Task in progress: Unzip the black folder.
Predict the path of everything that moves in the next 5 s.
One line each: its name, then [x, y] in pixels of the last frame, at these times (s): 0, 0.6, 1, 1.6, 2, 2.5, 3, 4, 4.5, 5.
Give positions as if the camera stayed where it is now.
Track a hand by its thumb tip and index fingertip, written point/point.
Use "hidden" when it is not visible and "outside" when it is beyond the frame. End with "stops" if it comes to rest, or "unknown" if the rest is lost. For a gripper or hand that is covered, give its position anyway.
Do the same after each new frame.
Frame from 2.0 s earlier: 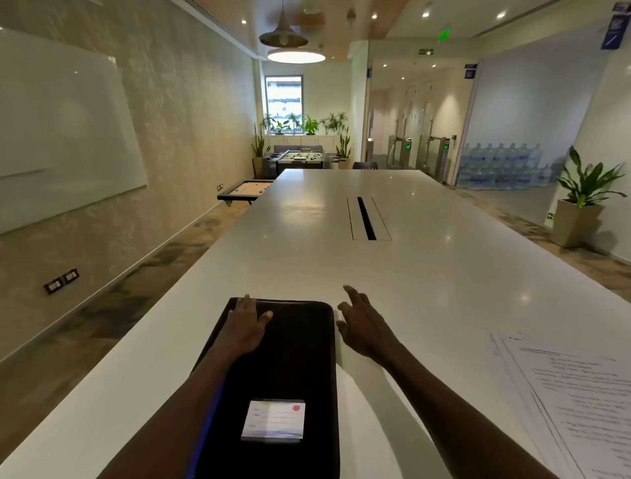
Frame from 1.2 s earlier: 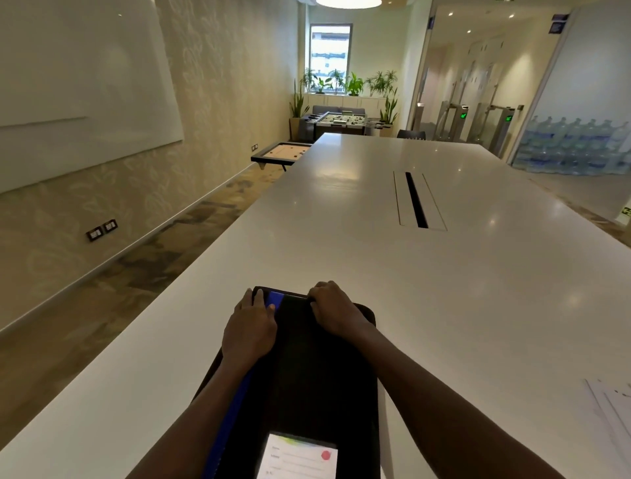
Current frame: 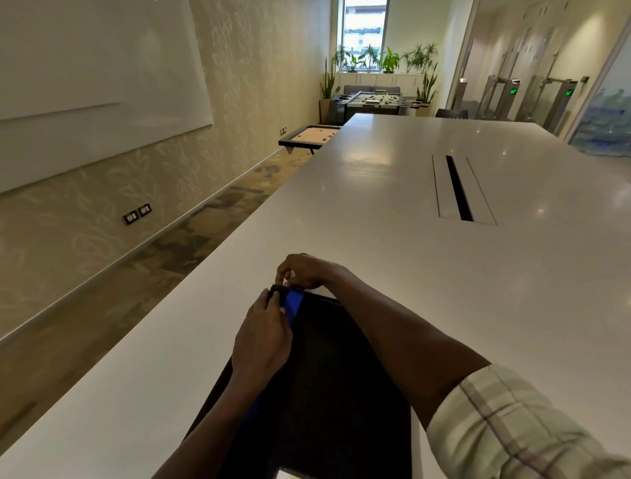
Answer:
black zip folder with blue stripe: [320, 400] [313, 393] [313, 393] [309, 392] [309, 390] [306, 387] [309, 389] [303, 387] [301, 389] [297, 390]
left hand: [280, 308]/[275, 287] [269, 285]/[278, 277] [273, 285]/[277, 278] [271, 285]/[271, 279] [284, 283]/[289, 289] [283, 284]/[292, 292] [331, 297]/[335, 299] [368, 304]/[373, 305] [369, 306]/[372, 306] [401, 338]/[361, 316]
right hand: [291, 283]/[281, 285] [291, 283]/[285, 283] [292, 282]/[288, 283] [315, 288]/[306, 291] [327, 289]/[312, 293] [371, 299]/[359, 301] [381, 303]/[370, 303] [412, 331]/[406, 331] [425, 375]/[413, 374] [424, 401]/[409, 400]

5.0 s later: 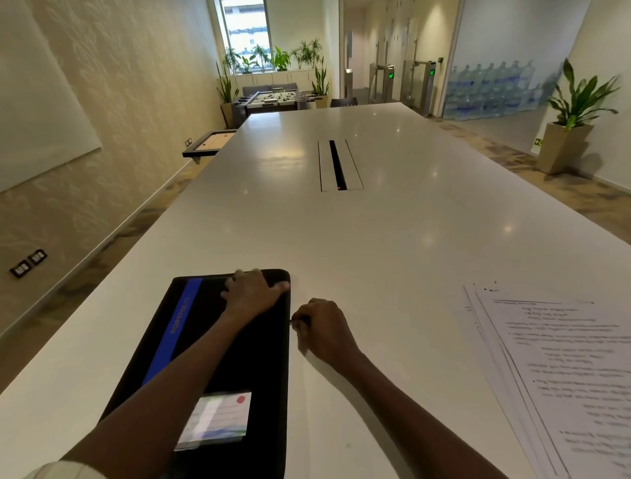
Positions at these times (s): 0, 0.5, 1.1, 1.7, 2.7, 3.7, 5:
black zip folder with blue stripe: [215, 354] [211, 361] [200, 370] [201, 377] [198, 391] [185, 404] [188, 402]
left hand: [285, 285]/[256, 280] [295, 302]/[279, 303] [295, 334]/[276, 327] [294, 336]/[278, 335] [292, 383]/[275, 389] outside outside
right hand: [300, 320]/[292, 324] [302, 337]/[297, 340] [303, 362]/[296, 365] [296, 416]/[289, 415] outside outside [260, 435]/[290, 469]

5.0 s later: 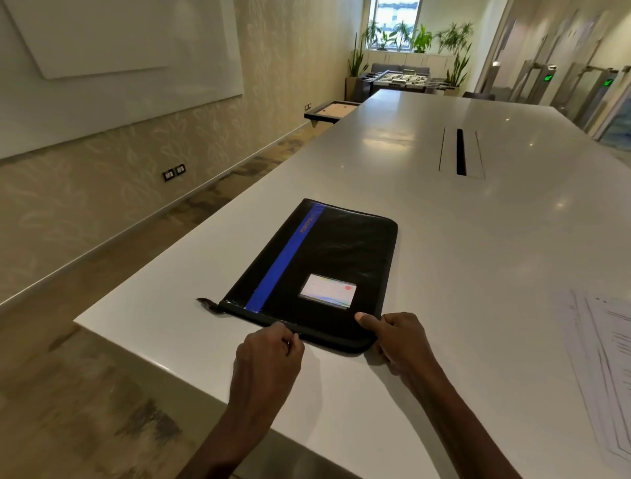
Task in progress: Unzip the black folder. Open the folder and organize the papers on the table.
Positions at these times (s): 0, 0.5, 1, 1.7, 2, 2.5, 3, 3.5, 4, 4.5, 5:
black zip folder with blue stripe: [320, 267] [323, 268] [322, 269] [322, 269] [321, 269] [322, 269] [321, 268] [318, 269] [312, 261] [295, 264] [275, 250]
left hand: [295, 335]/[291, 351] [280, 339]/[275, 352] [251, 328]/[246, 338] [221, 315]/[220, 321] [222, 318]/[217, 319] [207, 316]/[203, 320] [205, 308]/[199, 311] [324, 348]/[316, 304] [299, 303]/[304, 278] [239, 249]/[240, 249] [191, 245]/[194, 255]
right hand: [358, 313]/[376, 340] [358, 315]/[371, 344] [356, 316]/[374, 344] [356, 315]/[372, 345] [355, 316]/[372, 346] [355, 316]/[374, 344] [354, 316]/[372, 345] [358, 315]/[367, 315] [357, 299]/[355, 286] [335, 324]/[344, 294] [330, 357]/[344, 326]

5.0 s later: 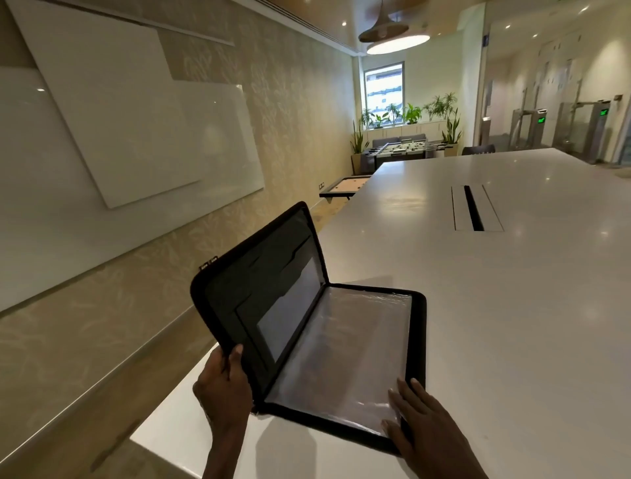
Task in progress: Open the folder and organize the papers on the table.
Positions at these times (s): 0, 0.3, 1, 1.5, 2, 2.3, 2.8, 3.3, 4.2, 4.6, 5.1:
black zip folder with blue stripe: [311, 336] [300, 334] [294, 341] [290, 343] [466, 333] stops
stack of handwritten papers: [522, 419] [522, 419] [522, 419] [522, 419] [522, 419] [522, 419] [522, 419] [522, 419] outside outside outside
left hand: [235, 348]/[238, 357] [217, 349]/[218, 373] [208, 368]/[216, 384] [211, 368]/[218, 380] [248, 364]/[214, 365] [308, 351]/[272, 335] [456, 368]/[450, 352] outside/[629, 392] outside outside outside
right hand: [385, 456]/[393, 415] [385, 448]/[390, 411] [380, 420]/[383, 386] [382, 420]/[383, 388] [381, 417]/[384, 384] [391, 399]/[396, 365] [501, 391]/[508, 358] outside outside outside outside

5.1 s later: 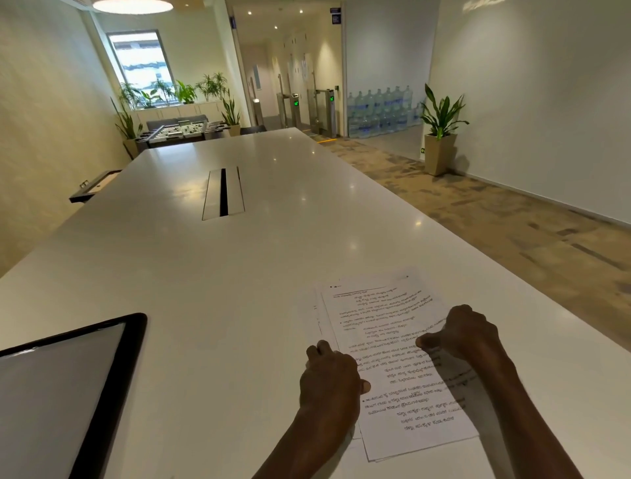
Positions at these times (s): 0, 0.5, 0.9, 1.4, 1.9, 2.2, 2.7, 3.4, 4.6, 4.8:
stack of handwritten papers: [390, 356] [384, 355] [385, 355] [398, 351] [406, 364] [406, 353] [356, 275] [312, 292] [301, 305] [301, 305]
left hand: [365, 376]/[339, 364] [363, 375]/[334, 350] [366, 367]/[329, 343] [361, 345]/[353, 337] [357, 359]/[359, 341] [345, 343]/[342, 321] [282, 285]/[283, 262] [273, 290]/[266, 269] [286, 286]/[273, 265] [290, 299]/[278, 277]
right hand: [411, 340]/[447, 328] [419, 344]/[448, 332] [421, 344]/[445, 331] [419, 343]/[445, 332] [417, 342]/[450, 335] [412, 335]/[449, 336] [377, 272]/[380, 250] [357, 277]/[355, 257] [339, 278]/[343, 253] [339, 287]/[343, 262]

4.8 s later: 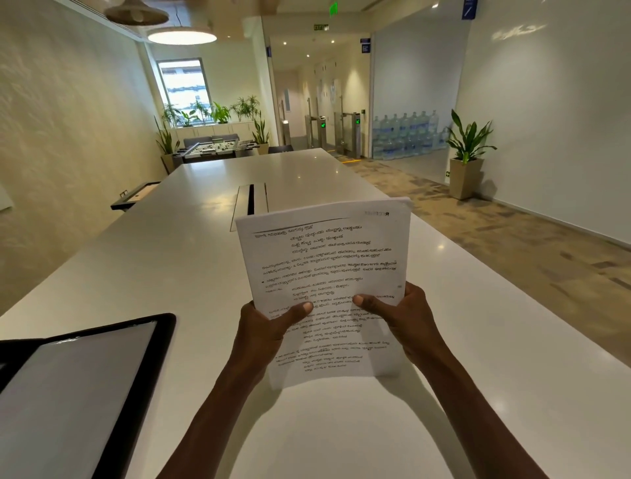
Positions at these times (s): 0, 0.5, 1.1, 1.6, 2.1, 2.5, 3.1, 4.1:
stack of handwritten papers: [329, 296] [326, 298] [329, 284] [342, 240] [325, 271] [334, 303] [324, 327] [318, 323]
left hand: [311, 307]/[301, 286] [310, 314]/[297, 294] [305, 318]/[293, 305] [321, 304]/[293, 270] [273, 306]/[262, 282] [279, 316]/[272, 301] [276, 339]/[264, 317] [271, 329]/[261, 308]
right hand: [358, 299]/[362, 275] [351, 302]/[358, 279] [349, 306]/[356, 289] [348, 280]/[347, 262] [405, 279]/[404, 262] [388, 303]/[388, 280] [376, 337]/[375, 309] [373, 321]/[372, 297]

